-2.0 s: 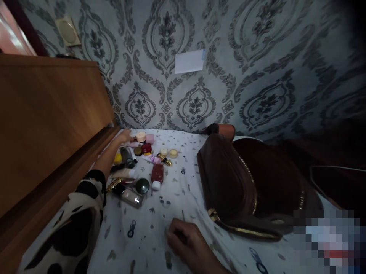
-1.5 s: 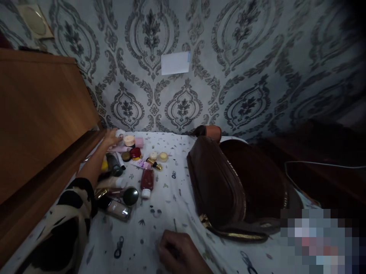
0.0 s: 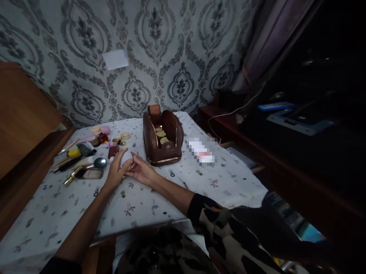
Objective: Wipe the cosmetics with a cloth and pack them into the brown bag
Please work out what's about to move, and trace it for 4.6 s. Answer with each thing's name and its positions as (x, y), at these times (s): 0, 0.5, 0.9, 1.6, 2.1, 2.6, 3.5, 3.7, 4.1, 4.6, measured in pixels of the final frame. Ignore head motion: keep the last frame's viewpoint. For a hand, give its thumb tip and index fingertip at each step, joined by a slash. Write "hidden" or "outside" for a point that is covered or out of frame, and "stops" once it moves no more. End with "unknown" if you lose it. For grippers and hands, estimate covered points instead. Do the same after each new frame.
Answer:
white cloth: (126, 158) (123, 160) (117, 159) (123, 165) (111, 163) (115, 162) (121, 160) (120, 164) (119, 167) (118, 163)
round pink compact: (129, 164) (127, 159) (125, 157) (128, 160) (116, 167) (118, 169) (127, 157) (127, 155) (125, 154) (128, 157)
left hand: (130, 159)/(128, 148) (131, 163)/(126, 151) (127, 162)/(118, 148) (122, 164)/(125, 149) (102, 154)/(117, 159) unknown
right hand: (132, 155)/(130, 155) (133, 152)/(128, 159) (130, 158)/(133, 158) (130, 160)/(131, 159) (122, 166)/(124, 165) (120, 168)/(119, 165) (132, 153)/(130, 155) (130, 157)/(132, 151) (131, 153)/(133, 149) (124, 164)/(129, 151)

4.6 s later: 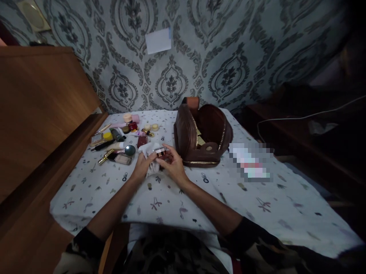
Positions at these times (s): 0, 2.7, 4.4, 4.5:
white cloth: (150, 156) (149, 166) (152, 171) (152, 171)
round pink compact: (161, 152) (207, 102) hidden hidden
left hand: (155, 152)/(156, 148) (150, 148)/(151, 162) (157, 152)/(160, 161) (156, 151)/(159, 161)
right hand: (156, 159)/(161, 145) (204, 112)/(216, 89) unknown

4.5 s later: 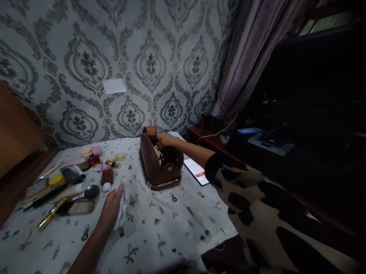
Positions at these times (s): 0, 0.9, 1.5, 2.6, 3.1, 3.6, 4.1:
white cloth: (121, 209) (112, 198) (40, 184) hidden (120, 189) (116, 202) (100, 209)
square gold compact with silver glitter lid: (36, 188) (36, 188) hidden hidden (123, 185) (122, 194) (116, 205)
left hand: (123, 184)/(128, 195) (109, 180)/(113, 190) (40, 180)/(43, 178) unknown
right hand: (151, 139)/(153, 135) (116, 195)/(114, 196) (116, 201)/(113, 201) (114, 200)/(113, 201) (126, 181)/(121, 185) (120, 197)/(120, 193) (123, 202)/(115, 199)

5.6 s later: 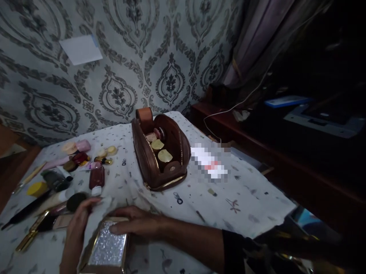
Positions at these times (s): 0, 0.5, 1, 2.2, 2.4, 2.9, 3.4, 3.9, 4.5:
white cloth: (97, 216) hidden hidden (97, 198) (100, 197) (107, 199) (100, 215) (88, 215) (102, 210)
square gold compact with silver glitter lid: (109, 245) (116, 221) (116, 213) (115, 203) (120, 195) (123, 196) (115, 228) (110, 227) (111, 220)
right hand: (110, 233)/(105, 227) (122, 206)/(112, 203) (120, 216)/(113, 205) (124, 213)/(119, 187) (126, 198)/(122, 189) (123, 198)/(121, 189) (111, 242)/(112, 224) (113, 232)/(106, 225) (120, 201)/(112, 210)

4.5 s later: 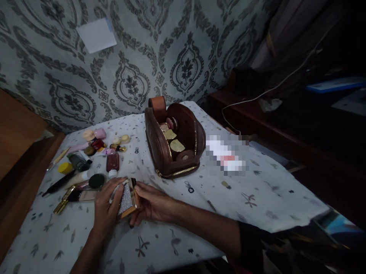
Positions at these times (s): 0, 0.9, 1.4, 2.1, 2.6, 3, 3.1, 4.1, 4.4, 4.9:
white cloth: (119, 189) (130, 183) (107, 183) (126, 183) (129, 182) (109, 181) (108, 185) (125, 196) (115, 183) (115, 187)
square gold compact with silver glitter lid: (127, 199) (134, 188) (120, 195) (129, 194) (130, 193) (122, 192) (121, 188) (127, 202) (128, 185) (128, 193)
left hand: (121, 187)/(127, 181) (132, 195)/(131, 178) (111, 183)/(113, 175) (129, 196)/(132, 179) (133, 194)/(132, 176) (114, 186)/(114, 174) (113, 185)/(113, 174) (123, 192)/(128, 183) (123, 188)/(119, 172) (119, 186)/(124, 178)
right hand: (135, 183)/(127, 191) (138, 177)/(138, 185) (127, 197)/(129, 194) (127, 201)/(127, 188) (134, 185)/(132, 187) (129, 194)/(130, 181) (128, 197)/(130, 182) (125, 203)/(130, 197) (130, 192)/(137, 186) (132, 185)/(138, 190)

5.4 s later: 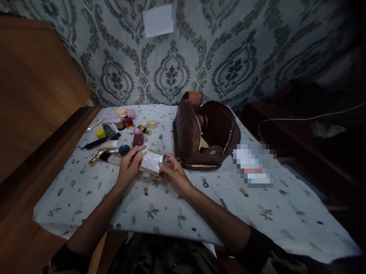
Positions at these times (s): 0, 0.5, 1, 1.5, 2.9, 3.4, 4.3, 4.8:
white cloth: (141, 154) (150, 169) (154, 171) (143, 163) (148, 170) stops
square gold compact with silver glitter lid: (152, 162) (156, 155) (153, 158) (157, 153) hidden hidden hidden (209, 130)
left hand: (141, 152)/(146, 147) (149, 156)/(148, 147) (151, 159)/(151, 154) (143, 154)/(142, 149) (145, 156)/(143, 150) (146, 156)/(144, 151) stops
right hand: (159, 163)/(160, 156) (160, 165)/(167, 153) (160, 165)/(157, 159) (163, 162)/(161, 157) (209, 123)/(208, 122) (215, 127)/(209, 126) (211, 130)/(208, 132) (217, 142)/(213, 144)

